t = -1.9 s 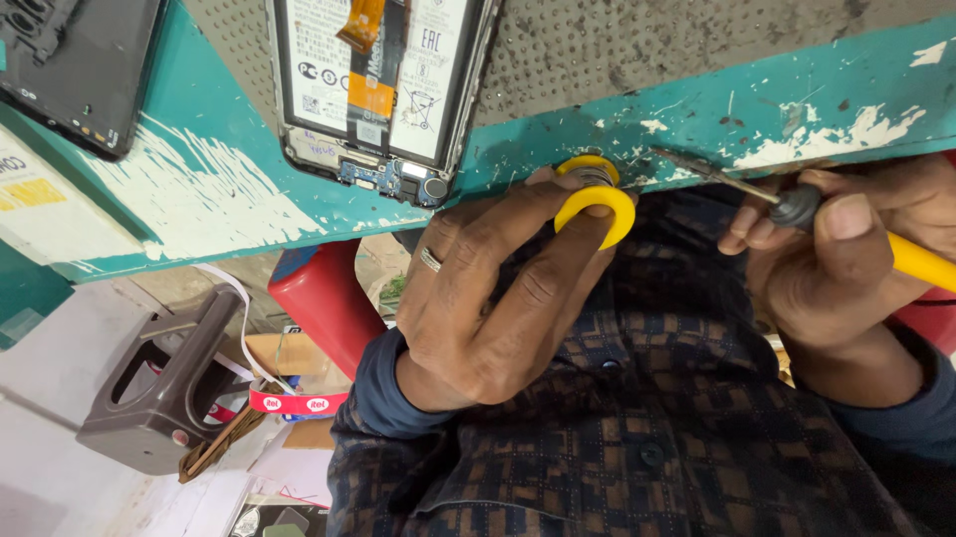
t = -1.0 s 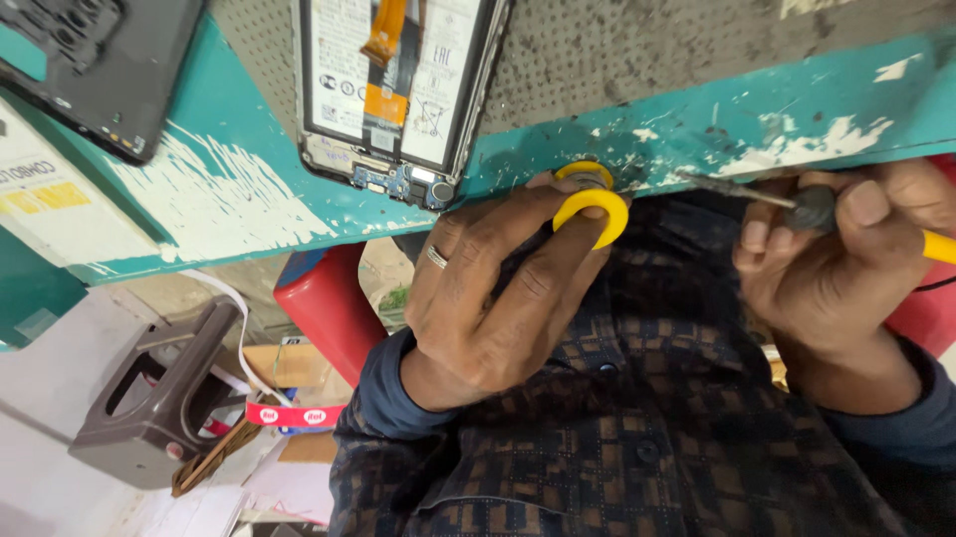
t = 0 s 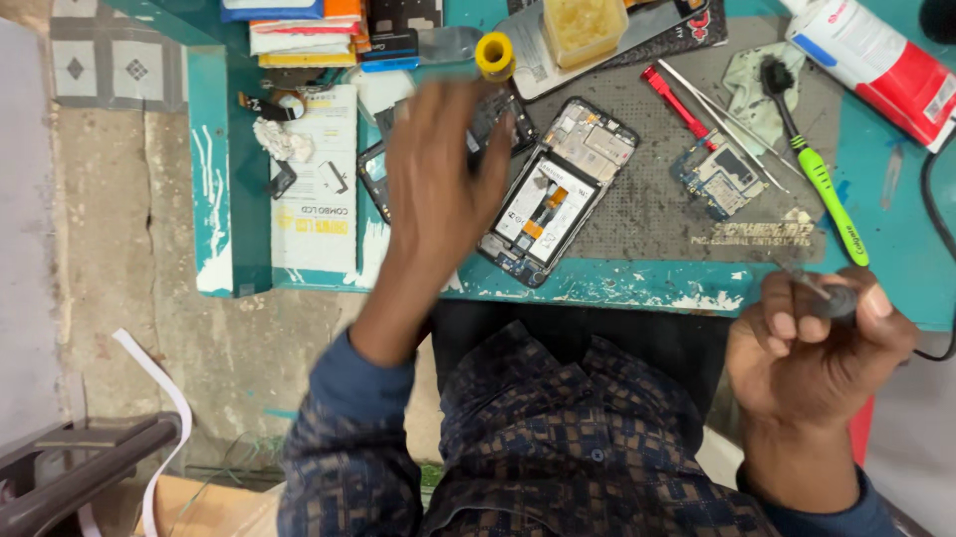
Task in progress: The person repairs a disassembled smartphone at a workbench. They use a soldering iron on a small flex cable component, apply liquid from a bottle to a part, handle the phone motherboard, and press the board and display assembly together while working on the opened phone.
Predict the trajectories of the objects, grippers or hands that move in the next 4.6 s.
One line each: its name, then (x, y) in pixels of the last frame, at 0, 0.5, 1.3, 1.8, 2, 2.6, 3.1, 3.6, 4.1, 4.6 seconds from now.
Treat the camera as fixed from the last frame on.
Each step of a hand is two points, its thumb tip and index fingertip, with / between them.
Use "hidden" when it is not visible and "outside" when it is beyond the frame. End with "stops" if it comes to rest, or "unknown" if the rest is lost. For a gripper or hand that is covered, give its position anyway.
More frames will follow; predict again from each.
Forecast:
yellow-handled soldering iron: (836, 301) (857, 234) (846, 246) (687, 304) (711, 302) (683, 301) (667, 305) (678, 303) stops
orange and black flex cable: (545, 209) (539, 211) (538, 215) (542, 227) (542, 223) (529, 202) (523, 199) (534, 203) stops
left hand: (500, 129)/(487, 89) (568, 201)/(548, 196) (560, 221)/(551, 210) (553, 255)/(524, 230) (555, 256)/(536, 239) (534, 230)/(525, 217) (523, 231)/(516, 226) (541, 238)/(529, 220) (543, 241)/(527, 222) (538, 234)/(520, 225)
right hand: (875, 301)/(831, 310) (916, 223)/(856, 227) (918, 238)/(841, 249) (674, 312)/(710, 293) (698, 325)/(730, 287) (662, 318)/(708, 288) (652, 322)/(688, 290) (666, 323)/(700, 287) (674, 321)/(700, 284) (673, 319)/(704, 284)

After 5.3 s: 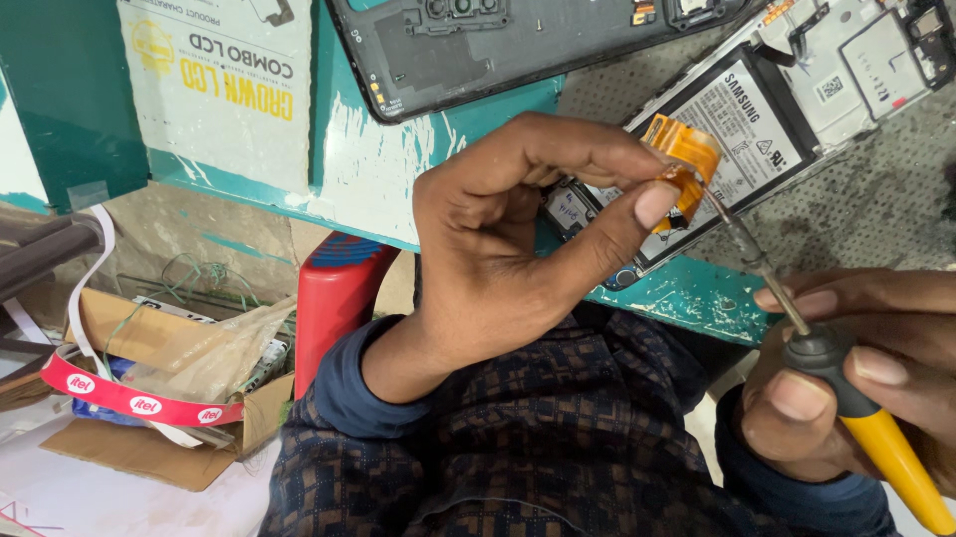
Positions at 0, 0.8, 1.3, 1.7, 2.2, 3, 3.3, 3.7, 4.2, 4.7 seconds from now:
yellow-handled soldering iron: (817, 355) (807, 354) (792, 351) (788, 350) (788, 342) (797, 350) (808, 355) (810, 354) (805, 356) (793, 354)
left hand: (645, 206)/(626, 183) (657, 213)/(644, 180) (665, 221)/(650, 188) (663, 221)/(653, 190) (667, 219)/(652, 186) (665, 224)/(656, 189) (662, 226)/(653, 190) (664, 226)/(646, 184) (661, 227)/(637, 135) (652, 219)/(615, 128)
right hand: (788, 383)/(858, 330) (786, 380)/(852, 352) (764, 357)/(826, 347) (771, 363)/(825, 348) (759, 358)/(821, 335) (785, 373)/(840, 337) (793, 372)/(873, 341) (791, 379)/(869, 355) (779, 373)/(876, 349) (771, 370)/(841, 350)

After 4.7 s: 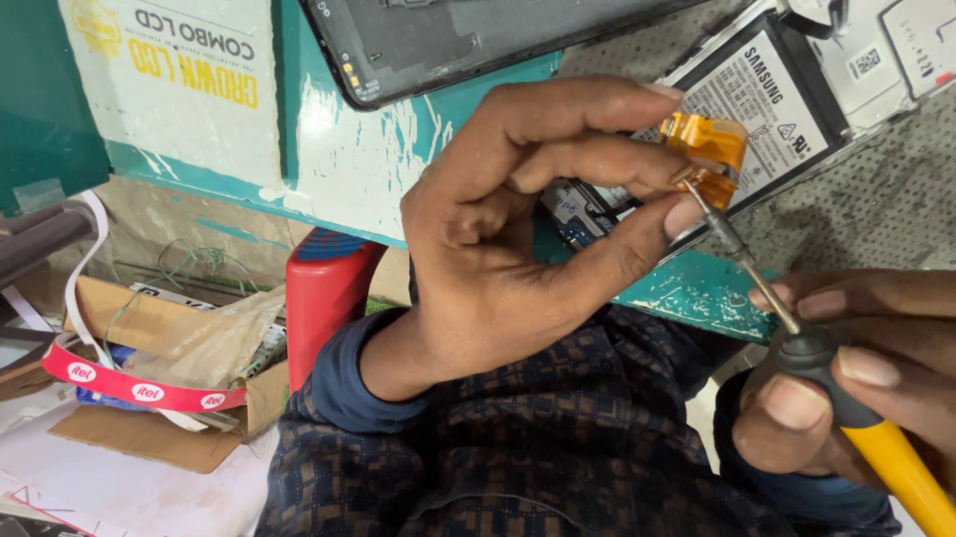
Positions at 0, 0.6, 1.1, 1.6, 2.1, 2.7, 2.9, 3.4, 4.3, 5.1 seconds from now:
yellow-handled soldering iron: (808, 352) outside outside (950, 330) outside outside (954, 323) (946, 319) (939, 322) (946, 332)
orange and black flex cable: (710, 152) (669, 139) (696, 140) (706, 95) (746, 175) (735, 212) (737, 211) (740, 218) stops
left hand: (662, 214)/(623, 111) (649, 187)/(651, 153) (748, 217)/(664, 136) (696, 138)/(683, 99) (734, 168)/(735, 169) (718, 211)/(716, 218) (718, 215)/(718, 224) (717, 214)/(724, 212) stops
right hand: (783, 367)/(861, 351) outside/(940, 326) (953, 355)/(938, 319) (899, 359)/(923, 335) unknown

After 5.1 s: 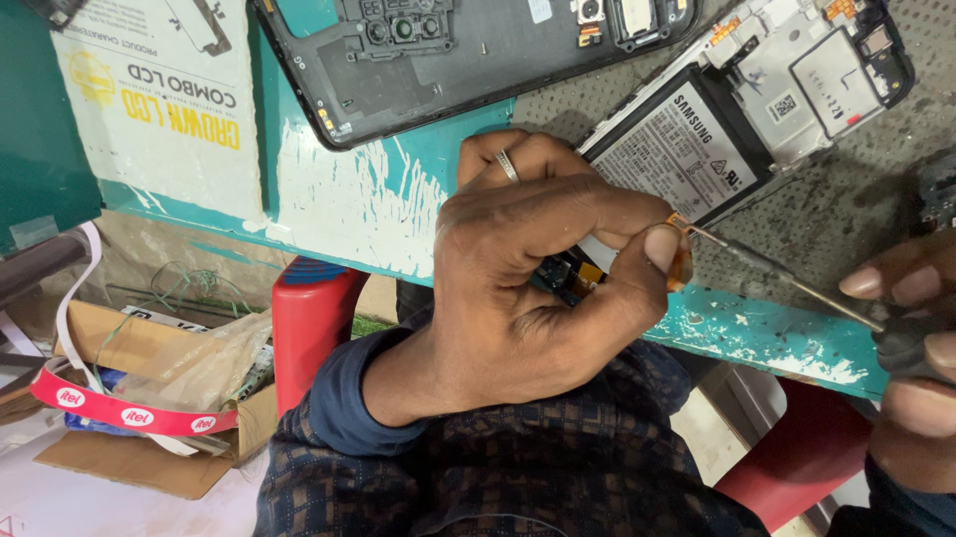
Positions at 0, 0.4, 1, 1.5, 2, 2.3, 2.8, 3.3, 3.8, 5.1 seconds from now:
yellow-handled soldering iron: (907, 345) (951, 264) (946, 284) (952, 309) (929, 320) (923, 320) (924, 325) (918, 325) (921, 328) (818, 349)
orange and black flex cable: (678, 251) (661, 207) (612, 159) (669, 199) (665, 219) (675, 228) (676, 226) (671, 223) (671, 220) (665, 214)
left hand: (659, 247)/(669, 247) (668, 263)/(652, 232) (624, 197)/(587, 126) (661, 215)/(660, 186) (654, 230)/(639, 80) (653, 244)/(625, 103) (652, 241)/(625, 109) (652, 244)/(615, 107) (647, 243)/(604, 94) (647, 235)/(566, 74)
right hand: (883, 370)/(917, 351) (946, 253)/(894, 248) (923, 276)/(922, 263) (925, 345)/(939, 338) (919, 359)/(937, 333) (912, 362)/(936, 330) (906, 357)/(937, 335) (900, 370)/(924, 333) (904, 364)/(931, 327) (782, 388)/(843, 369)

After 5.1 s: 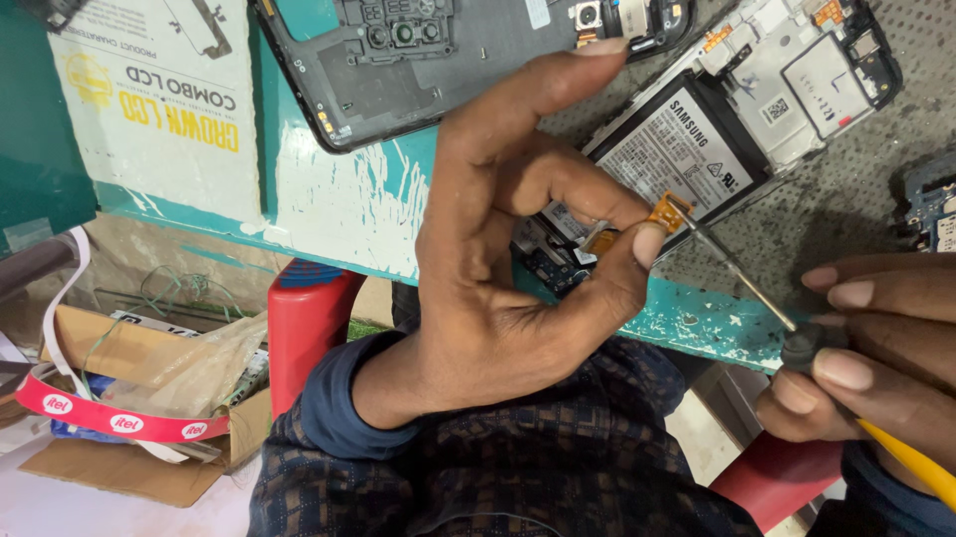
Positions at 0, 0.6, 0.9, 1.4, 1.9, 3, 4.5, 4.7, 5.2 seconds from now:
yellow-handled soldering iron: (808, 348) (803, 345) (816, 350) (831, 361) (820, 349) (866, 363) (844, 339) (844, 339) (851, 345)
left hand: (645, 237)/(566, 78) (639, 233)/(543, 67) (634, 229)/(536, 65) (639, 235)/(550, 69) (645, 238)/(558, 75) (629, 232)/(532, 83) (633, 236)/(548, 89) (628, 232)/(542, 83) (626, 232)/(533, 85)
right hand: (773, 385)/(833, 367) (767, 385)/(827, 367) (777, 392)/(850, 375) (800, 413)/(870, 382) (792, 397)/(844, 367) (836, 400)/(912, 367) (811, 366)/(890, 332) (814, 372)/(885, 335) (839, 375)/(905, 340)

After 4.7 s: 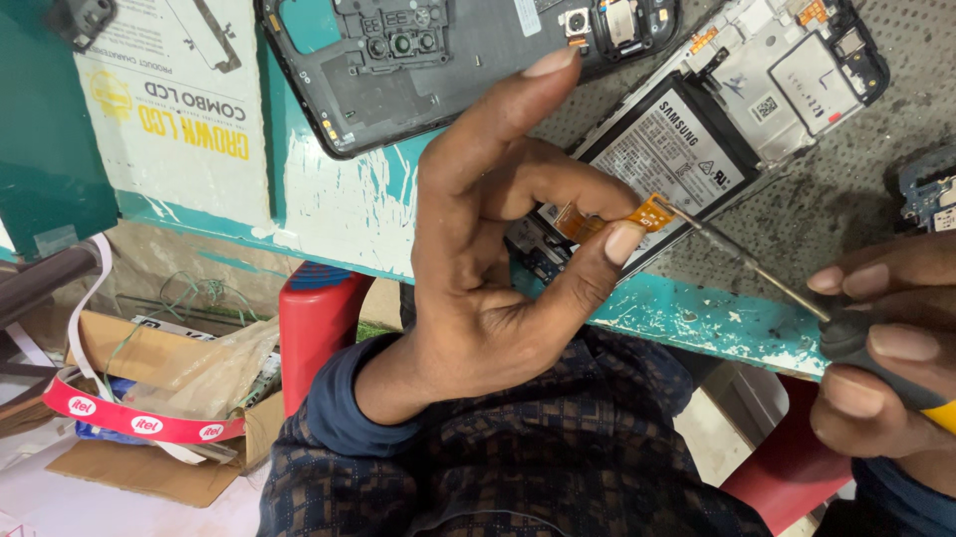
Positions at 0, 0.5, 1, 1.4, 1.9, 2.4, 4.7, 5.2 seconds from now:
yellow-handled soldering iron: (851, 337) (860, 344) outside outside outside outside hidden outside
orange and black flex cable: (645, 216) (645, 219) (658, 195) stops
left hand: (624, 231)/(533, 86) (622, 232)/(524, 88) (581, 300)/(363, 68) (383, 219)/(373, 195) (440, 242)/(448, 265) (512, 220)/(513, 175) (464, 172)/(442, 135) (528, 157)/(509, 127)
right hand: (822, 371)/(893, 332) (848, 374)/(914, 337) outside outside outside/(938, 362) outside outside unknown

